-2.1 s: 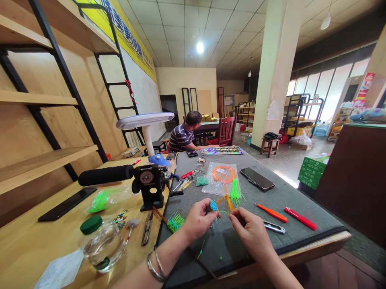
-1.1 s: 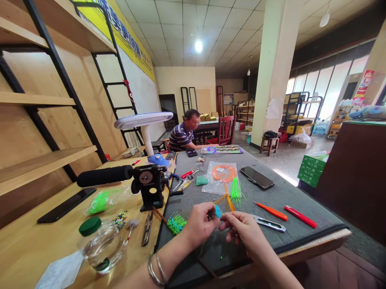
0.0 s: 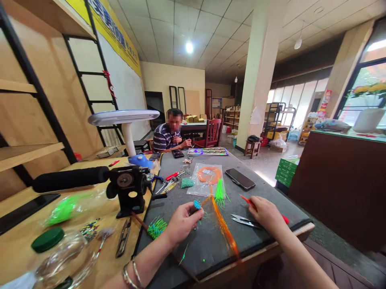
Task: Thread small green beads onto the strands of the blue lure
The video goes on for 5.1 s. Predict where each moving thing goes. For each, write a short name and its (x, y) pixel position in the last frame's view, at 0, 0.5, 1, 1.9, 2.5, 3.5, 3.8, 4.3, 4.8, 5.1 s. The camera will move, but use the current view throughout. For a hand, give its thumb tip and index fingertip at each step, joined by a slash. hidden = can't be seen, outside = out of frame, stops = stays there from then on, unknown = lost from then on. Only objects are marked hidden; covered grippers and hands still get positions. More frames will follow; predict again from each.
orange-handled needle tool: (252, 204) (211, 220) (208, 221) (211, 222) (210, 223) (210, 223) (210, 218) (212, 221) stops
right hand: (250, 204)/(249, 208) (208, 219)/(209, 227) (210, 221)/(204, 216) (212, 224)/(205, 220) (212, 226)/(204, 219) (209, 219)/(204, 218) (210, 219)/(206, 220) (211, 222)/(209, 228) stops

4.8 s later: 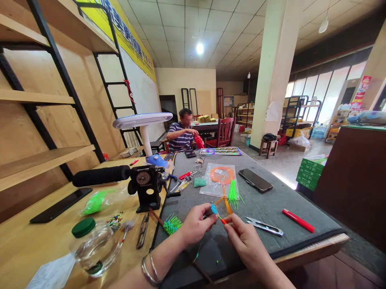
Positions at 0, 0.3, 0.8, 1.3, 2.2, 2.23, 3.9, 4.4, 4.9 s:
blue beaded lure: (214, 210) (214, 209) (212, 208) (219, 218) (216, 212) (215, 212) (208, 203) (206, 200) (205, 200)
orange-handled needle tool: (226, 224) (227, 224) (222, 229) (223, 238) (225, 230) (225, 229) (218, 242) stops
dark blue-handled pliers: hidden hidden hidden hidden hidden hidden hidden (247, 233) (234, 231)
left hand: (222, 215)/(214, 220) (222, 214)/(216, 220) (222, 220)/(219, 219) (228, 233)/(227, 232) (224, 220)/(220, 225) (223, 220)/(219, 225) (220, 211)/(217, 214) (217, 208)/(215, 211) (218, 206)/(215, 210)
right hand: (224, 224)/(223, 229) (226, 224)/(223, 229) (227, 226)/(224, 232) (230, 234)/(230, 242) (229, 229)/(227, 235) (228, 229)/(227, 234) unknown

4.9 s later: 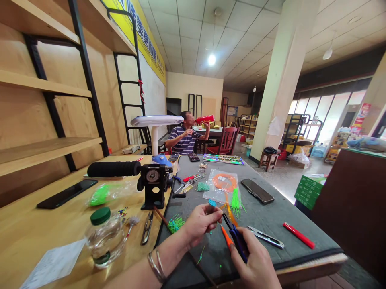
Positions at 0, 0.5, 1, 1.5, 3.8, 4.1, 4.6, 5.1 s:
blue beaded lure: (212, 204) (211, 203) (214, 205) (219, 211) (220, 215) (217, 213) stops
silver thread snips: (266, 238) (266, 238) (266, 238) (266, 238) (266, 238) (261, 236) (240, 228) (228, 228)
left hand: (225, 211)/(220, 215) (223, 210)/(220, 213) (226, 214)/(223, 214) (232, 224)/(226, 224) (232, 228)/(226, 227) (229, 223)/(225, 224) (226, 221)/(223, 221) (225, 225)/(224, 224)
right hand: (232, 243)/(231, 235) (228, 241)/(227, 239) (231, 239)/(231, 240) (238, 234)/(237, 239) unknown

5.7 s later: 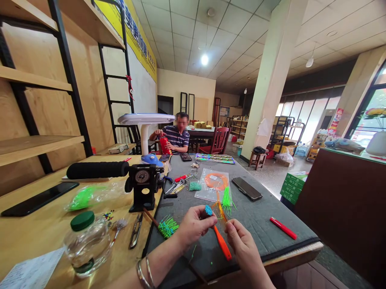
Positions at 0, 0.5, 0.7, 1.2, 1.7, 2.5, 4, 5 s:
silver thread snips: (226, 221) (255, 228) (258, 229) stops
red stick lighter: (283, 228) (283, 228) (279, 222) (237, 223) (227, 224) (227, 223) (264, 223) (264, 223)
right hand: (228, 222)/(228, 235) (260, 219)/(258, 219) (279, 222)/(276, 226) (233, 206)/(226, 228) (225, 211)/(221, 230) (225, 209)/(222, 229) (220, 222)/(212, 217) (220, 219)/(218, 222)

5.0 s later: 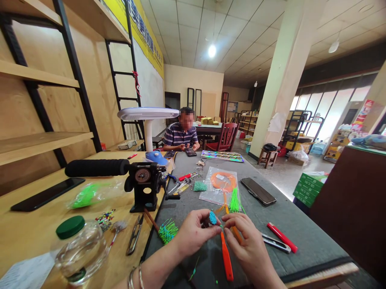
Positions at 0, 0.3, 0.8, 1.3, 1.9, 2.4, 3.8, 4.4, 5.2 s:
blue beaded lure: (213, 218) (213, 219) (214, 219) (214, 220) (196, 247) (185, 250) (183, 250) (186, 254) outside
left hand: (225, 229)/(220, 229) (225, 230)/(219, 231) (225, 230)/(219, 231) (220, 233)/(215, 232) (197, 268)/(196, 260) (177, 255)/(181, 259) (172, 256)/(179, 258) (174, 260)/(182, 261) outside
right hand: (227, 229)/(225, 232) (226, 227)/(224, 232) (226, 229)/(222, 231) (227, 235)/(223, 236) (225, 237)/(221, 239) (226, 259)/(219, 266) (220, 270)/(211, 279) (203, 262)/(199, 269) outside

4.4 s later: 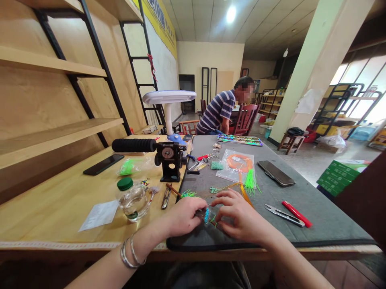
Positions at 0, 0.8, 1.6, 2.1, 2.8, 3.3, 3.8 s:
blue beaded lure: (207, 215) (210, 242) (183, 279) (181, 277) (184, 279) stops
left hand: (197, 217)/(203, 219) (207, 239)/(215, 241) (192, 277)/(196, 278) outside/(197, 275) outside/(198, 254) outside/(204, 268) (195, 287)/(204, 279)
right hand: (220, 222)/(218, 225) (222, 244)/(223, 255) unknown

